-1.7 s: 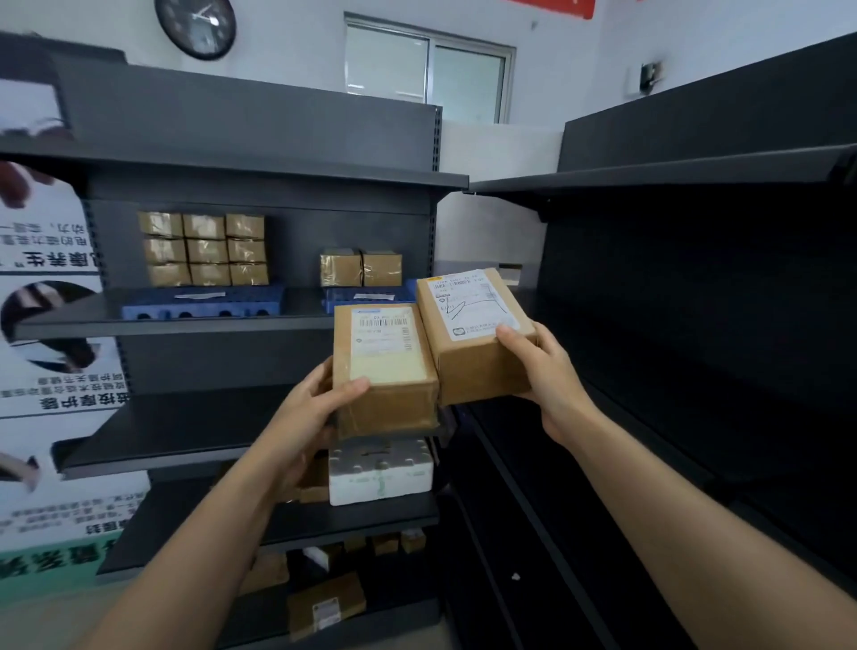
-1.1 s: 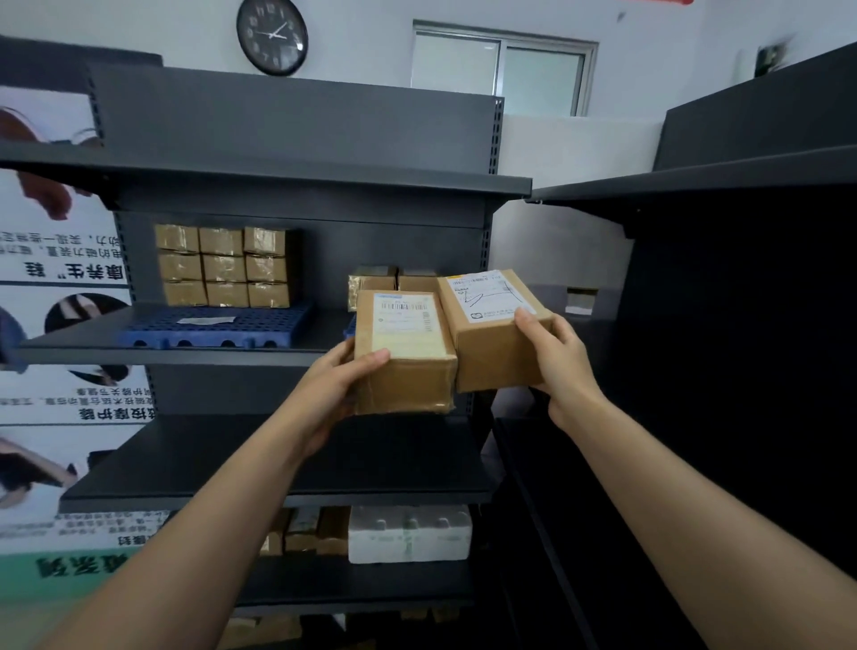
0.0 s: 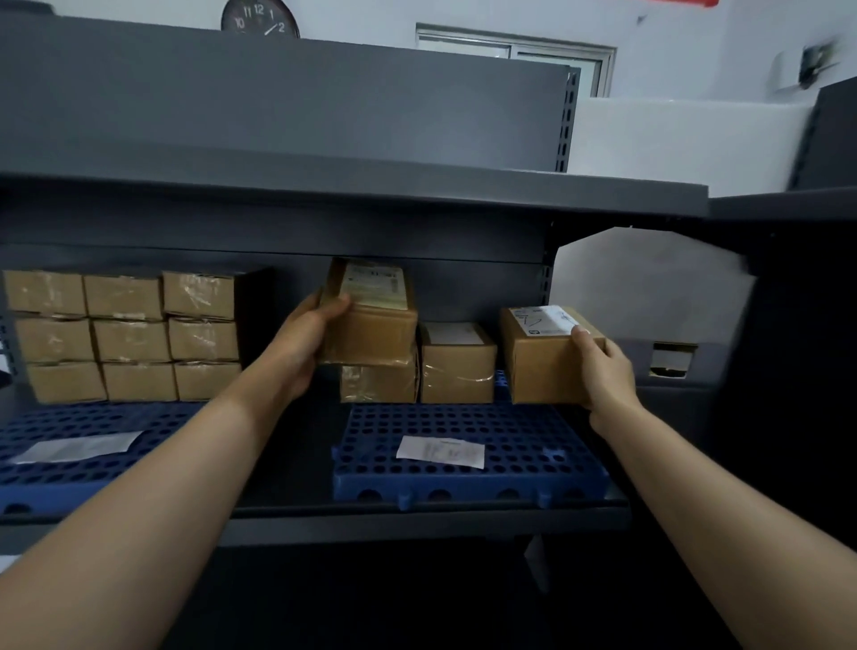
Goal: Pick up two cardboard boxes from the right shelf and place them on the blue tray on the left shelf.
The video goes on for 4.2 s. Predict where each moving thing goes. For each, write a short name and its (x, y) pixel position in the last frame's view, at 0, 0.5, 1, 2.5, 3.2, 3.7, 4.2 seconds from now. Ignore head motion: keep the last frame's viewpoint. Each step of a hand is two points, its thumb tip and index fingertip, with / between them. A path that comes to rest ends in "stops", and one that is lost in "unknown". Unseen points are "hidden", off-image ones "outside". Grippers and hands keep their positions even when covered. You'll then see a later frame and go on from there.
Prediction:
cardboard box with scribbled white label: (548, 354) (528, 363) (527, 363) (525, 372) stops
left hand: (350, 294)/(350, 290) (379, 309)/(361, 303) (383, 315)/(354, 301) (484, 410)/(480, 337) outside unknown
right hand: (580, 324)/(584, 331) (558, 330)/(558, 348) (534, 340)/(548, 349) (560, 474)/(603, 426) outside unknown

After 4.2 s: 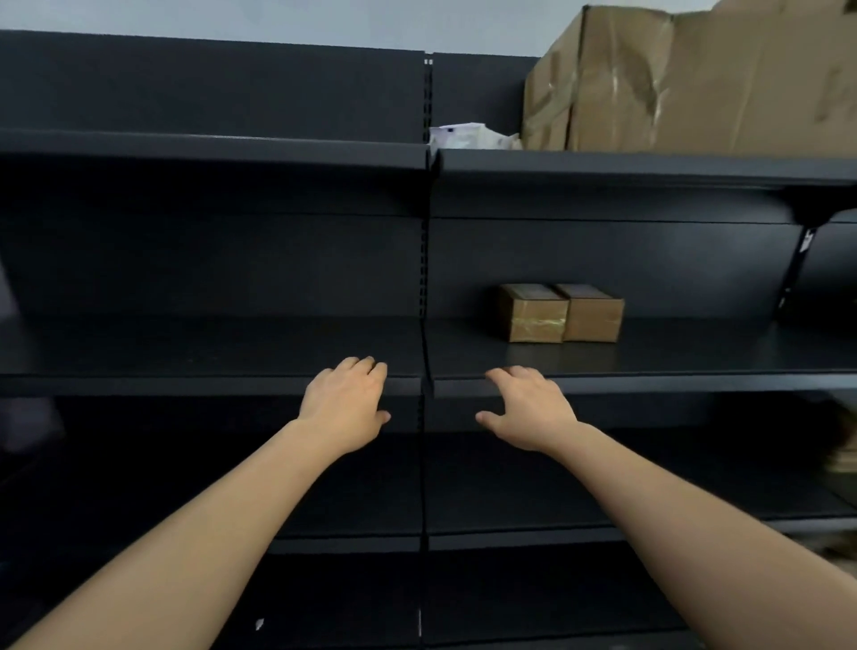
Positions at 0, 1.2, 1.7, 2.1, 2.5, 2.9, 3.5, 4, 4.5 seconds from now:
glossy taped cardboard box with white label: (534, 312) (534, 312) (536, 307) (536, 289) (500, 303) (421, 320) (73, 373) outside outside
plain cardboard box with white label: (591, 312) (591, 312) (583, 310) (581, 286) (542, 294) (456, 300) (204, 317) outside outside
left hand: (393, 406)/(386, 353) (541, 294)/(508, 282) (531, 290)/(518, 299) (534, 287)/(514, 277) (507, 312)/(472, 289) (424, 335)/(410, 302) (87, 398)/(18, 356) outside outside
right hand: (474, 411)/(486, 368) (614, 301)/(625, 305) (603, 293)/(608, 310) (607, 282)/(603, 287) (572, 295)/(569, 293) (497, 300)/(483, 297) (260, 312)/(253, 308) (6, 329)/(16, 326) outside

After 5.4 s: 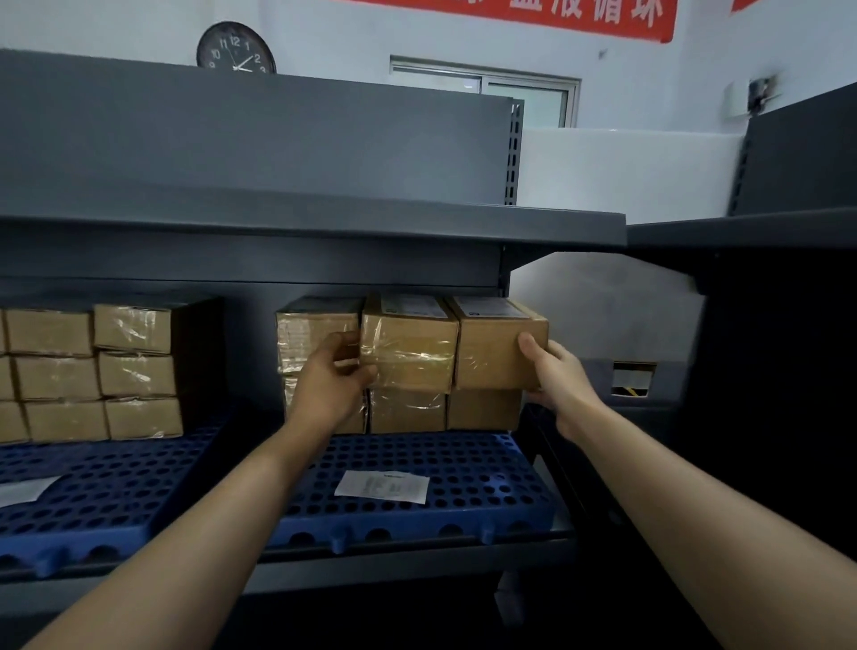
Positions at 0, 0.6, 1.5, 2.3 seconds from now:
left hand: (375, 363)/(361, 333) (378, 353)/(353, 286) (341, 353)/(254, 295) (329, 358)/(286, 304)
right hand: (523, 330)/(524, 334) (509, 343)/(522, 331) (501, 346)/(513, 342) (488, 369)/(519, 339)

